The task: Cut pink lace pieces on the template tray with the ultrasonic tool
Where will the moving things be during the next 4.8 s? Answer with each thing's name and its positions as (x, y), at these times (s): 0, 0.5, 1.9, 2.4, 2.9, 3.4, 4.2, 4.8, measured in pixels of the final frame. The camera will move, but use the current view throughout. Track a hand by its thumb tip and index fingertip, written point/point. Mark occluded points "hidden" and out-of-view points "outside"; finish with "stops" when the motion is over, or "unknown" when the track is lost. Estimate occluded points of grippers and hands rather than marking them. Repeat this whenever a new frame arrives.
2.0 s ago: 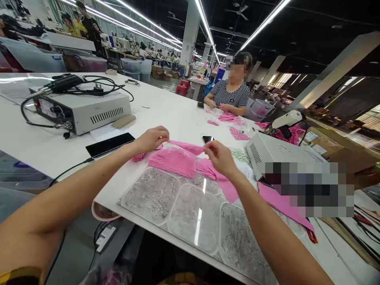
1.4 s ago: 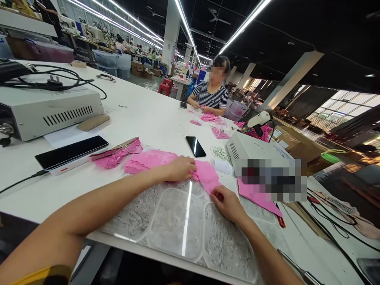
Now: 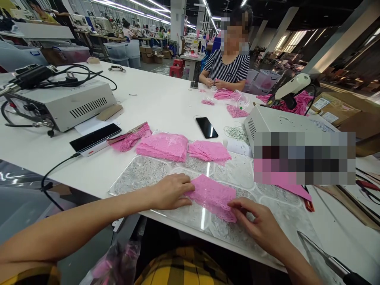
pink lace piece: (211, 195) (221, 200) (206, 177) (208, 180) (212, 184) (203, 169) (202, 200) (202, 200)
pink lace piece: (214, 204) (222, 209) (255, 200) (270, 206) (270, 206) (270, 206) (263, 202) (285, 209)
left hand: (191, 201)/(191, 194) (210, 204)/(209, 190) (201, 168)/(205, 171) (188, 167)/(196, 170) (206, 198)/(203, 184) (182, 172)/(188, 174) (228, 204)/(227, 198) (255, 189)/(259, 182)
right hand: (233, 209)/(227, 209) (234, 205)/(227, 203) (241, 198)/(244, 183) (218, 175)/(210, 174) (219, 177)/(215, 174) (222, 180)/(214, 178) (272, 213)/(273, 203) (300, 202)/(292, 200)

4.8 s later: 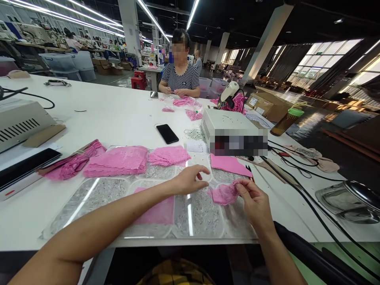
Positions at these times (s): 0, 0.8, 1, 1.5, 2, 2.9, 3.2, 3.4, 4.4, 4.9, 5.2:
pink lace piece: (224, 193) (215, 184) (217, 177) (225, 171) (223, 190) (210, 190) (214, 193) (215, 193) (213, 202) stops
left hand: (207, 183)/(211, 176) (215, 168)/(209, 168) (212, 160)/(209, 162) (213, 165)/(214, 167) (215, 177)/(216, 179) (187, 184)/(189, 184) (191, 202)/(193, 202) (191, 194)/(191, 199) (218, 163)/(217, 159) (219, 159)/(219, 155) (221, 156)/(220, 153)
right hand: (237, 183)/(235, 183) (229, 176)/(226, 177) (227, 172)/(225, 173) (234, 174)/(232, 175) (236, 199)/(231, 197) (231, 191)/(231, 188) (236, 198)/(231, 191) (237, 200)/(233, 196) (236, 175)/(234, 174) (235, 173)/(232, 172) (232, 169)/(231, 163)

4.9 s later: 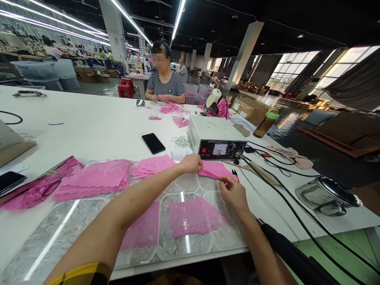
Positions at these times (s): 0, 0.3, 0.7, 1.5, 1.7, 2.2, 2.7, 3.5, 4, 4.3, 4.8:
plain pink fabric piece: hidden (213, 171) (197, 203) (205, 218) (213, 219) (216, 220) (217, 221) (182, 231) stops
plain pink fabric piece: (216, 170) (213, 168) (198, 200) (205, 215) (213, 216) (216, 217) (217, 215) (193, 206) (155, 208) (128, 228) (124, 238)
left hand: (206, 167)/(205, 163) (207, 164)/(206, 162) (181, 208)/(183, 215) (194, 228)/(190, 229) (208, 228)/(204, 222) (208, 217)/(206, 219) (207, 215)/(206, 221) (195, 189)/(193, 211) (154, 198)/(154, 201) (115, 221)/(121, 218) (97, 244)/(106, 233)
right hand: (221, 182)/(218, 180) (218, 177)/(217, 171) (216, 203)/(211, 201) (223, 221)/(220, 219) (225, 216)/(224, 216) (231, 219)/(228, 218) (232, 221)/(228, 220) (195, 208)/(187, 208) (168, 217)/(166, 208) (159, 222)/(150, 223) (160, 225)/(155, 225)

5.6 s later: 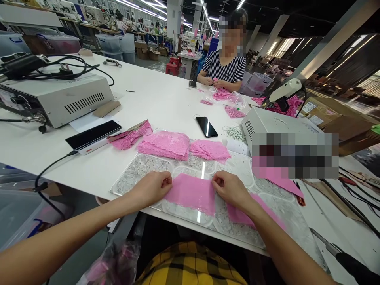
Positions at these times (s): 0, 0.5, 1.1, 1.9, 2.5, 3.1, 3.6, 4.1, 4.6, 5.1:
plain pink fabric piece: (192, 192) (190, 193) (187, 182) stops
black ultrasonic hand tool with metal tip: (353, 267) (353, 267) (353, 267) (353, 267) (353, 267) (353, 267) (353, 267) outside outside outside
left hand: (167, 186)/(168, 190) (165, 184)/(166, 188) (202, 200)/(202, 202) (239, 212)/(234, 216) (240, 212)/(237, 215) (268, 227)/(283, 226) (271, 229)/(286, 230) (268, 228)/(282, 230) (269, 230)/(285, 233) (268, 230)/(283, 233)
right hand: (216, 183)/(215, 186) (218, 209)/(215, 213) (270, 217)/(267, 218) (283, 232)/(277, 226) (297, 237)/(289, 231) (305, 250)/(303, 238) (299, 248)/(295, 236) (345, 259)/outside outside outside

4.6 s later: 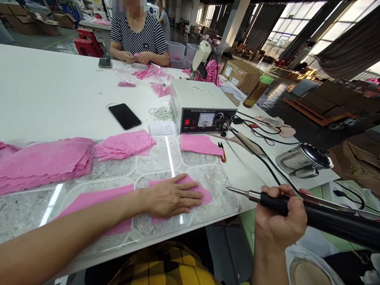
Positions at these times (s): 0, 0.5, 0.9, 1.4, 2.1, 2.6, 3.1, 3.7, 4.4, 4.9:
black ultrasonic hand tool with metal tip: (318, 218) (297, 213) (298, 213) (299, 213) (287, 229) (221, 243) (178, 259) (152, 268) (141, 274) outside
left hand: (190, 212)/(205, 206) (190, 212)/(204, 206) (190, 212)/(205, 207) (190, 212)/(204, 206) (184, 213)/(196, 206) (130, 219)/(159, 215) (136, 220)/(158, 216) (137, 222)/(157, 222) (136, 221)/(157, 221) (95, 236)/(122, 231)
right hand: (287, 196)/(301, 192) (264, 199)/(270, 195) (260, 198)/(268, 195) (258, 197)/(266, 196) (289, 220)/(273, 197) (245, 229)/(237, 202) (212, 235)/(207, 211) (192, 240)/(190, 219) (183, 241)/(181, 230) (166, 245)/(164, 229)

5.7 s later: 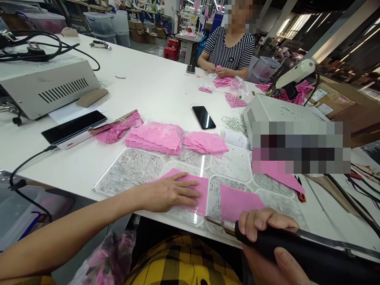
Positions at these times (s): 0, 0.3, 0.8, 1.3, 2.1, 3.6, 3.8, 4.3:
black ultrasonic hand tool with metal tip: (300, 248) (303, 250) (306, 252) (305, 251) (299, 246) (204, 213) (190, 207) (168, 199)
left hand: (178, 198)/(199, 208) (179, 200)/(198, 211) (181, 204)/(197, 210) (183, 206)/(198, 212) (183, 207)/(198, 213) (135, 187)/(155, 191) (135, 187)/(154, 191) (132, 188)/(151, 193)
right hand: (284, 248)/(275, 228) (283, 247)/(274, 227) (284, 249)/(274, 227) (285, 249)/(276, 227) (277, 244)/(271, 229) (206, 214)/(203, 200) (187, 203)/(188, 191) (157, 192)/(160, 185)

